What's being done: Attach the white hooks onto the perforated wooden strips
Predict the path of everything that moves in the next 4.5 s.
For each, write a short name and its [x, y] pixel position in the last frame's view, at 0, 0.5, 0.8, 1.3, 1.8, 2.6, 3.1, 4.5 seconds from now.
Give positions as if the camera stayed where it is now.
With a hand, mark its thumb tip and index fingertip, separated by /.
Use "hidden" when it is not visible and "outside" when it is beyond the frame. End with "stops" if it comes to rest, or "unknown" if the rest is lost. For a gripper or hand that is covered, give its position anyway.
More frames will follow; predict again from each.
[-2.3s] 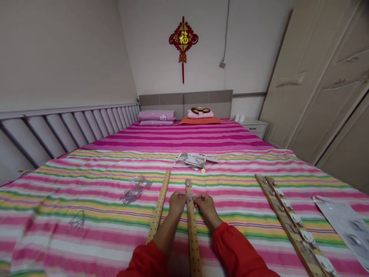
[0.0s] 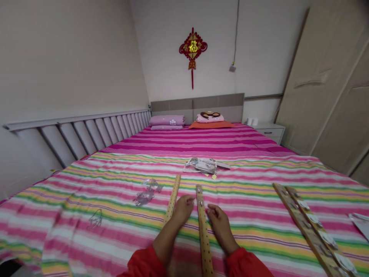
clear adhesive hook: hidden hidden hidden [160, 189] [179, 208] [182, 224] [191, 238] [204, 242]
clear adhesive hook: hidden hidden hidden [157, 187] [173, 200] [153, 210] hidden [146, 224]
left hand: [191, 202]/[195, 199] [154, 185]/[159, 181] [154, 183]/[157, 185] [155, 184]/[154, 185] [171, 198]/[168, 200] [150, 206]/[149, 207] [150, 214]/[147, 208] [203, 235]/[198, 232]
right hand: [206, 208]/[207, 206] [207, 209]/[206, 211] [207, 208]/[207, 212] [209, 210]/[209, 212] [187, 215]/[189, 213] [181, 225]/[182, 228] [191, 238]/[193, 227] [211, 241]/[211, 247]

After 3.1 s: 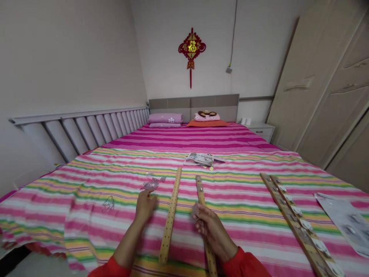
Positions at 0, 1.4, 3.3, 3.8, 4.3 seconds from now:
clear adhesive hook: [195, 212] [207, 213] [202, 200] stops
left hand: [159, 196]/[156, 193] [205, 208]/[200, 208] [199, 196]/[197, 196] unknown
right hand: [195, 211]/[196, 204] [211, 211]/[211, 216] [204, 200]/[206, 198] [204, 204]/[205, 200] [208, 204]/[208, 200]

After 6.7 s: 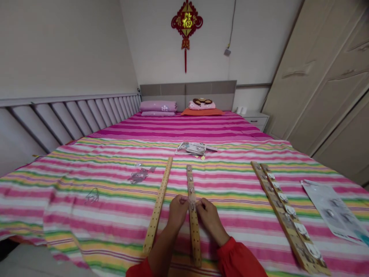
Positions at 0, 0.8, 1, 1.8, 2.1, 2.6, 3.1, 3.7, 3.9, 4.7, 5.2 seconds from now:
clear adhesive hook: hidden hidden hidden hidden hidden [142, 172] [144, 182] [151, 191] [155, 195] [195, 234] [194, 229]
left hand: [189, 200]/[189, 201] [189, 199]/[188, 200] [188, 198]/[186, 200] [186, 196]/[183, 202] [145, 181]/[144, 184] [143, 177]/[143, 181] [141, 184]/[140, 187] unknown
right hand: [198, 203]/[201, 209] [197, 202]/[199, 209] [197, 204]/[200, 208] [200, 204]/[202, 210] [200, 206]/[202, 210] [200, 204]/[202, 210] [200, 204]/[202, 210] [200, 205]/[202, 210] [202, 204]/[203, 209] [201, 233]/[201, 238] [198, 225]/[201, 228]

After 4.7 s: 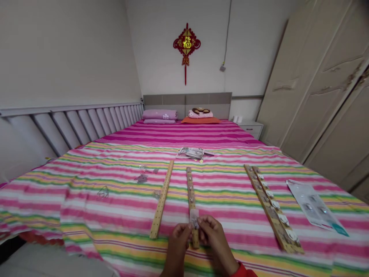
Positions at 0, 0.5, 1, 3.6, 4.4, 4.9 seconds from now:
clear adhesive hook: [194, 219] [193, 217] [194, 215] [191, 207] stops
clear adhesive hook: [157, 195] [157, 195] [157, 195] [154, 191] [188, 220] [195, 232]
left hand: [193, 222]/[190, 231] [192, 214]/[189, 216] [191, 211]/[189, 213] [151, 192]/[149, 194] [182, 213]/[180, 220] [186, 221]/[183, 222]
right hand: [199, 217]/[199, 224] [196, 214]/[200, 217] [196, 211]/[199, 214] [201, 229]/[200, 235] [194, 232]/[189, 233] [200, 231]/[201, 239]

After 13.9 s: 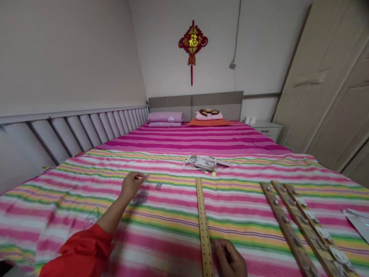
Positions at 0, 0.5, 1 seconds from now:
clear adhesive hook: [146, 177] [188, 202] [203, 193]
left hand: [146, 177]/[144, 179] [184, 198]/[181, 201] [202, 190]/[197, 192]
right hand: [217, 244]/[214, 249] [213, 222]/[211, 227] [207, 198]/[208, 206]

